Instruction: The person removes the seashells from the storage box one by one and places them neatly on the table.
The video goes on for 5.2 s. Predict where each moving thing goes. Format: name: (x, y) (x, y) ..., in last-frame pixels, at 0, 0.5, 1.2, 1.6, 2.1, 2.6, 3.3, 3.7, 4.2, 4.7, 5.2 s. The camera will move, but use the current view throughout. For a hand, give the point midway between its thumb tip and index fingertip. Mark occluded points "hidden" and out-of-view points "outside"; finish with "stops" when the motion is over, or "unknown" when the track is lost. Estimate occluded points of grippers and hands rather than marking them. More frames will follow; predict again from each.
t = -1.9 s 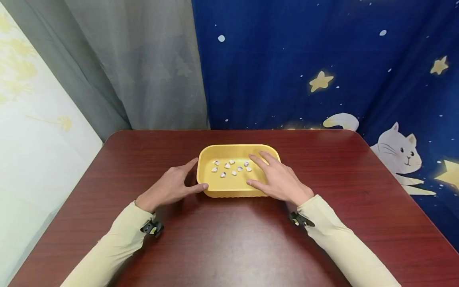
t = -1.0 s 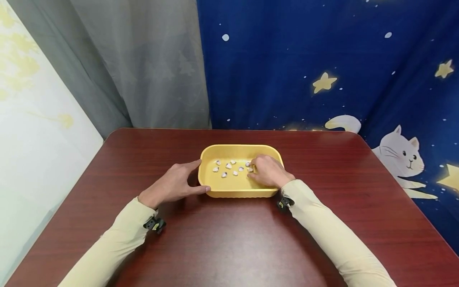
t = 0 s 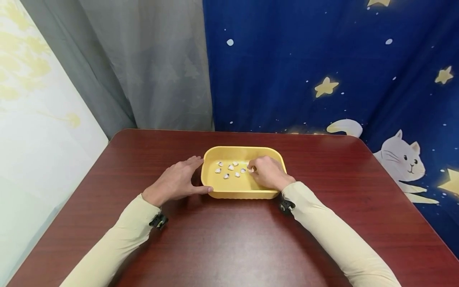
small white seashell: (252, 170) (251, 174) (244, 184) (229, 204) (222, 210) (222, 212) stops
right hand: (246, 171) (246, 175) (238, 186) (224, 208) (219, 213) (218, 214) (217, 214) (216, 215) (217, 203) (223, 175) (227, 167)

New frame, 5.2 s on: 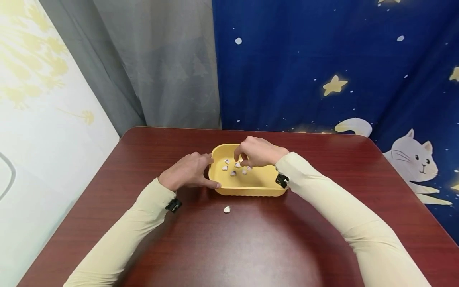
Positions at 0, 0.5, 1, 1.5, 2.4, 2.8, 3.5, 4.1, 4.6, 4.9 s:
larger white triangular seashell: (237, 165) (237, 165) (237, 164) (236, 165) (243, 161) (246, 169) (250, 179) (247, 194) (242, 206) (239, 209)
right hand: (234, 164) (232, 165) (232, 166) (232, 165) (239, 163) (240, 170) (244, 181) (242, 197) (239, 208) (233, 212)

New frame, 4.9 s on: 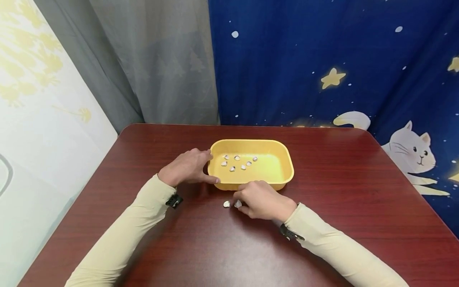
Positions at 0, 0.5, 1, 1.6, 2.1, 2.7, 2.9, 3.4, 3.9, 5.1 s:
right hand: (232, 207) (231, 207) (231, 206) (234, 203) (237, 187) (239, 167) (237, 161) (231, 158) stops

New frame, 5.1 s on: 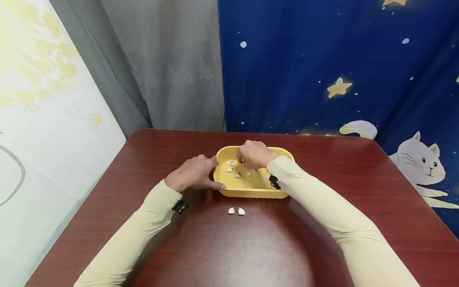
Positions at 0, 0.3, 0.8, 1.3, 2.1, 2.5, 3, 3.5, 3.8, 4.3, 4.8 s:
cream seashell: (243, 162) (244, 160) (247, 164) (249, 179) (250, 197) (250, 204) (251, 210) stops
right hand: (237, 164) (238, 162) (242, 168) (243, 182) (246, 200) (247, 208) (249, 214) stops

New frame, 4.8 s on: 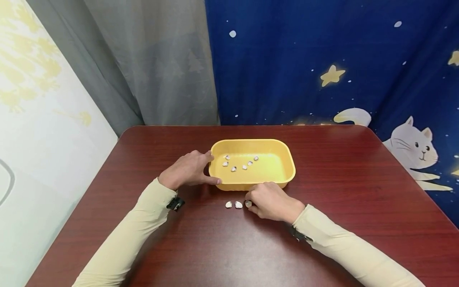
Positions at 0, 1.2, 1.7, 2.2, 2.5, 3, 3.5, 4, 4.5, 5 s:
right hand: (247, 207) (249, 197) (249, 182) (248, 167) (249, 161) (249, 155) (250, 156) stops

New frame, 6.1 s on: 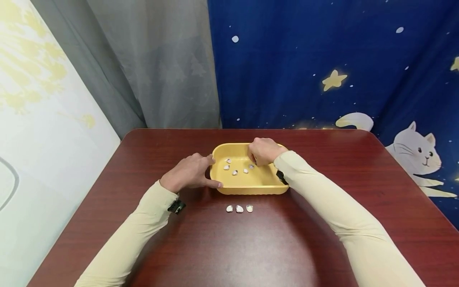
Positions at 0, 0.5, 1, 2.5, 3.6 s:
purple and white seashell: (256, 162) (254, 159) (254, 162) (257, 195) (258, 207)
right hand: (255, 162) (253, 161) (252, 164) (255, 200) (258, 211)

